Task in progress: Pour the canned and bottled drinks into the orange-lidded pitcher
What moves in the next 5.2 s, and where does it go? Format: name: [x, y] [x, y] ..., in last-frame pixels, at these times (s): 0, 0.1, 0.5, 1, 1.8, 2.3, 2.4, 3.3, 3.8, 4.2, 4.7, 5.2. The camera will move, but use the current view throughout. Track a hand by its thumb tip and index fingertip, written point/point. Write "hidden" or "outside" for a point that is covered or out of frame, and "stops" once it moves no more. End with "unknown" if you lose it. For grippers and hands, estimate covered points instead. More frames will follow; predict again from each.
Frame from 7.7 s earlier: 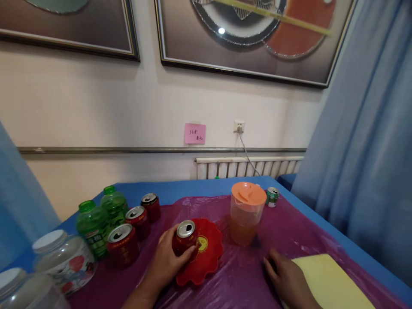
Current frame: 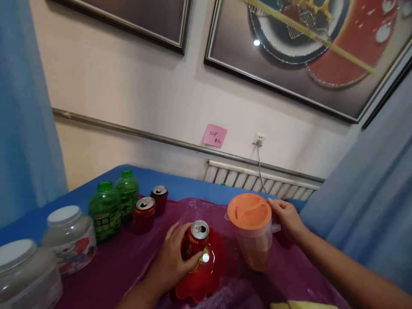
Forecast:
orange-lidded pitcher: [253, 232] [252, 230] [249, 231] [243, 234] [242, 237] [242, 238] stops
red drink can: [196, 239] [197, 241] [198, 246] [199, 248] [199, 248] stops
left hand: [197, 251]/[193, 226] [197, 253]/[194, 227] [199, 261]/[199, 232] [197, 268]/[200, 235] [198, 269]/[200, 236] [199, 271]/[200, 236] [199, 271]/[200, 236] [199, 272]/[201, 237] stops
right hand: [266, 199]/[275, 214] [264, 198]/[275, 212] [252, 198]/[270, 208] [243, 202]/[261, 211] [244, 205]/[262, 213] [243, 207]/[261, 215] stops

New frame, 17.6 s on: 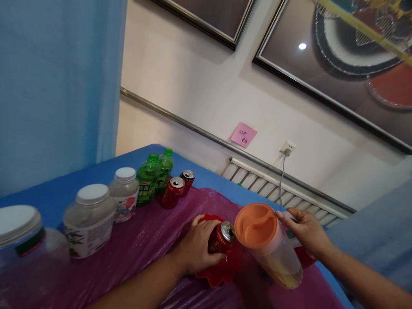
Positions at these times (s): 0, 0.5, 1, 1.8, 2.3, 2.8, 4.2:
orange-lidded pitcher: [268, 245] [268, 244] [268, 244] hidden hidden [284, 244] [284, 244]
red drink can: [222, 239] [222, 238] [222, 238] [222, 234] [222, 233] [222, 230] [220, 230]
left hand: [222, 259]/[226, 231] [222, 258]/[226, 231] [222, 257]/[226, 229] [221, 250]/[224, 219] [224, 244]/[225, 219] [221, 241]/[221, 217] [219, 238]/[221, 212]

